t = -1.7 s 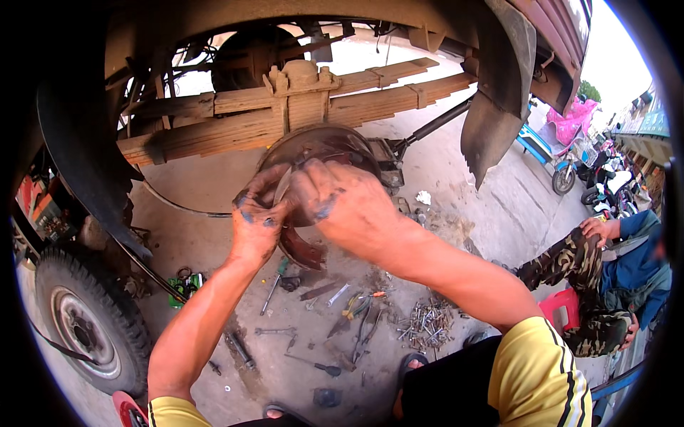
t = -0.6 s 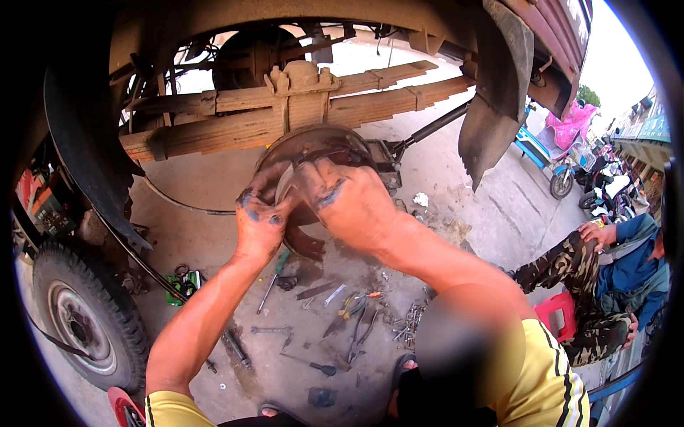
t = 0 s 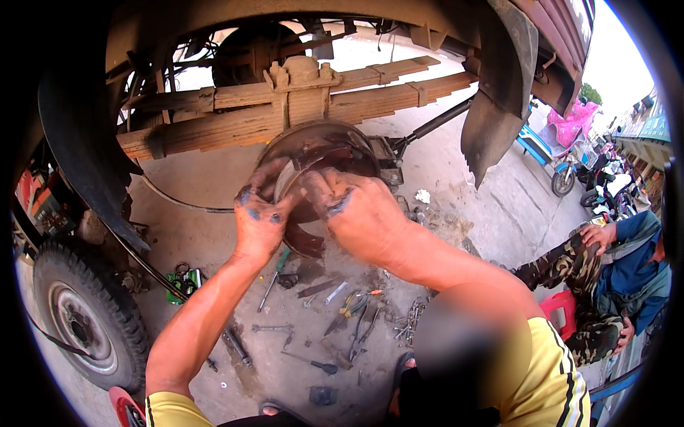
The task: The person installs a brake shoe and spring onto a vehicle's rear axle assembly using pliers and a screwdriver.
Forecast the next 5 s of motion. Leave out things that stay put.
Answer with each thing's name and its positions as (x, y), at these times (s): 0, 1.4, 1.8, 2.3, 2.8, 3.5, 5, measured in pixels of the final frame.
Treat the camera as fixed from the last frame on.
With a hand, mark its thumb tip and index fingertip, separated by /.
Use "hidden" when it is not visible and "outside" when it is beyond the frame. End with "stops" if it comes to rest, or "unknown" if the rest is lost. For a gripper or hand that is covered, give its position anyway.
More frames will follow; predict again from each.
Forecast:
curved rusty brake shoe: (286, 213) (266, 222) (255, 226) (238, 243) (237, 236) (230, 246) (238, 238)
left hand: (303, 189)/(285, 164) (272, 233)/(260, 203) (260, 234)/(247, 204) (250, 229)/(245, 202) (253, 230)/(243, 201) (242, 233)/(241, 205) (245, 219)/(237, 195)
right hand: (328, 208)/(315, 181) (302, 241)/(308, 224) (290, 234)/(297, 217) (278, 223)/(281, 205) (264, 244)/(263, 231) (284, 229)/(266, 206) (277, 236)/(269, 208)

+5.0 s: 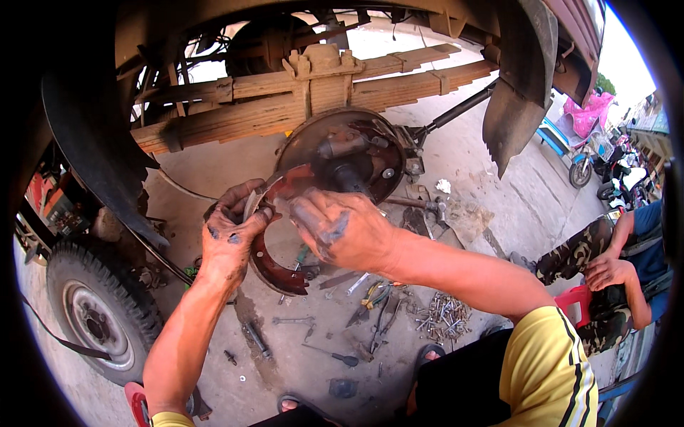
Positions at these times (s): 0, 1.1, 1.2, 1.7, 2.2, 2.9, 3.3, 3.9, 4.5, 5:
curved rusty brake shoe: (262, 230) (258, 238) (260, 237) (256, 242) (258, 244) (262, 247) (257, 231) (259, 226) (264, 231) (266, 230)
left hand: (269, 210)/(260, 186) (271, 224)/(269, 195) (271, 224)/(270, 195) (271, 226)/(270, 195) (274, 223)/(271, 194) (285, 231)/(275, 193) (255, 205)/(266, 184) (246, 199)/(268, 190) (272, 213)/(263, 184) (275, 213)/(263, 180)
right hand: (303, 227)/(295, 198) (305, 210)/(299, 195) (305, 211)/(301, 196) (311, 208)/(305, 196) (309, 208)/(302, 190) (307, 210)/(307, 179) (312, 221)/(299, 203) (320, 212)/(303, 195) (300, 224)/(300, 206) (306, 222)/(297, 201)

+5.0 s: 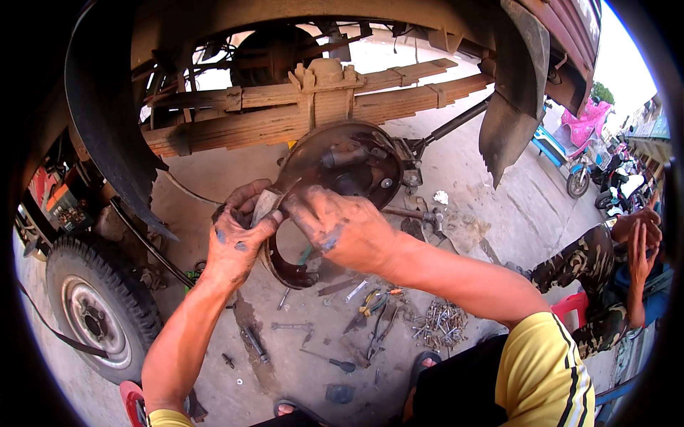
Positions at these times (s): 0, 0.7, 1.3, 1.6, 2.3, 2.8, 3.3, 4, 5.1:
curved rusty brake shoe: (269, 233) (266, 238) (268, 238) (266, 239) (257, 246) (268, 242) (265, 247) (270, 251) (271, 258)
left hand: (278, 217)/(267, 186) (270, 217)/(267, 192) (270, 220)/(269, 189) (271, 223)/(267, 194) (276, 224)/(273, 208) (282, 225)/(273, 200) (282, 230)/(274, 207) (281, 233)/(279, 207) (282, 242)/(282, 210)
right hand: (308, 227)/(299, 206) (297, 223)/(292, 206) (308, 222)/(304, 203) (284, 222)/(279, 201) (297, 214)/(297, 201) (291, 231)/(291, 209) (301, 203)/(311, 198) (316, 207)/(317, 202) (304, 244)/(296, 227)

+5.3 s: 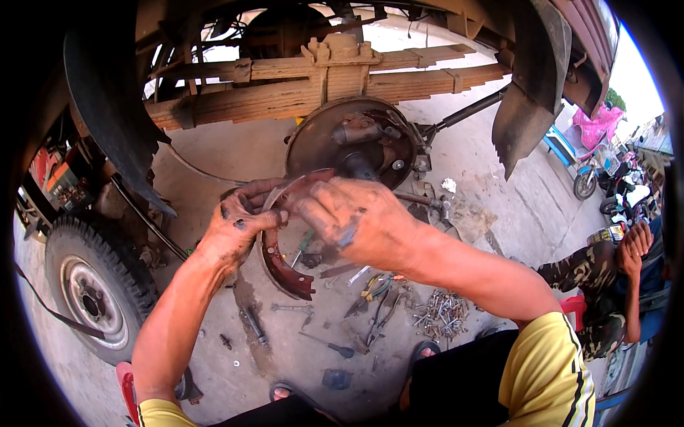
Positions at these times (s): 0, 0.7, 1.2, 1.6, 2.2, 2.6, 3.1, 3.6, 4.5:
curved rusty brake shoe: (269, 235) (261, 228) (261, 227) (262, 217) (279, 204) (281, 188) (288, 177) (283, 173) (300, 174)
coil return spring with hook: hidden (284, 185) (280, 187) (277, 183) (306, 172) (305, 156) (314, 148) (301, 139) (317, 140)
left hand: (283, 219)/(286, 187) (277, 203)/(274, 179) (280, 204)/(271, 179) (288, 189)/(271, 168) (305, 182)/(286, 162) (303, 166)/(283, 149) (309, 154)/(290, 135) (295, 148)/(282, 132) (309, 148)/(298, 134)
right hand: (320, 223)/(309, 205) (325, 193)/(315, 181) (325, 189)/(316, 179) (331, 173)/(327, 163) (349, 177)/(349, 153) (361, 155)/(387, 111) (356, 153)/(382, 108) (331, 162)/(367, 102) (335, 145)/(352, 99)

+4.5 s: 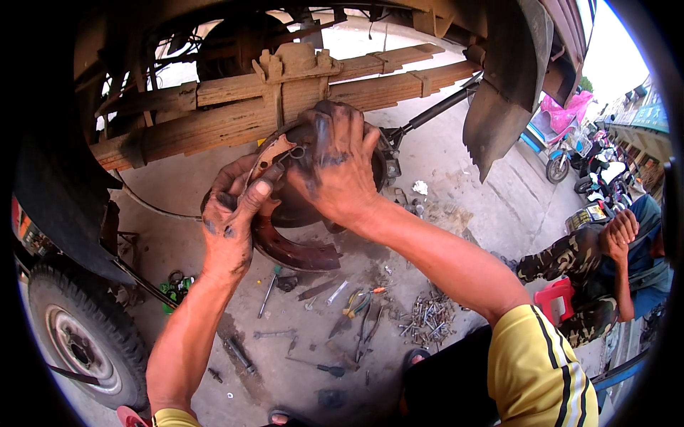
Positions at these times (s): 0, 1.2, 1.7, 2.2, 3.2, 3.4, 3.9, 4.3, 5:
curved rusty brake shoe: (262, 208) (270, 210) (270, 212) (245, 209) (256, 186) (250, 184) (250, 182) (253, 183) (257, 178)
coil return spring with hook: (276, 169) (279, 170) (284, 172) (260, 168) (271, 161) (267, 159) (271, 159) stops
left hand: (267, 181)/(255, 162) (271, 181)/(263, 166) (275, 181)/(265, 164) (253, 182)/(235, 161) (268, 176)/(243, 166) (267, 174)/(237, 163) (270, 179)/(241, 160) (263, 176)/(239, 164) (265, 173)/(249, 157)
right hand: (296, 169)/(312, 117) (303, 184)/(302, 145) (302, 185)/(305, 148) (305, 187)/(307, 149) (303, 180)/(310, 140) (306, 174)/(310, 123) (307, 165)/(309, 121) (309, 172)/(311, 134) (315, 172)/(318, 140)

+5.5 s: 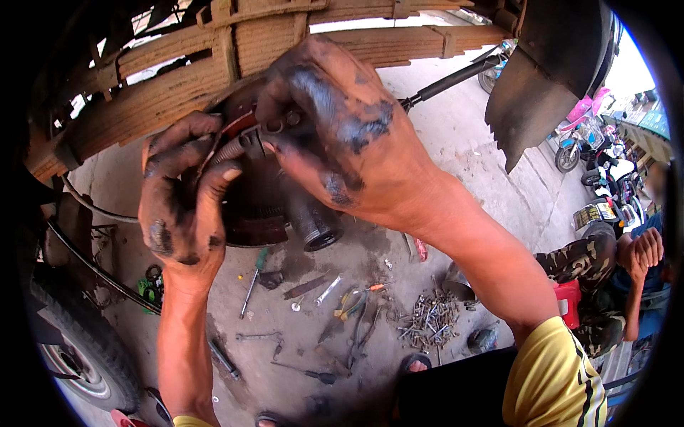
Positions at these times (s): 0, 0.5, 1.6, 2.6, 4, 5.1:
curved rusty brake shoe: (208, 165) (214, 163) (218, 168) (231, 176) (227, 155) (219, 169)
coil return spring with hook: (231, 151) (240, 149) (241, 155) (245, 142) (239, 152) (248, 155)
left hand: (232, 162)/(205, 150) (234, 159)/(215, 146) (240, 161)/(222, 138) (238, 165)/(231, 135) (240, 170)/(241, 150) (252, 170)/(219, 127)
right hand: (285, 157)/(276, 102) (289, 155)/(289, 104) (276, 175)/(265, 110) (283, 163)/(270, 106) (299, 163)/(302, 110) (292, 168)/(285, 120)

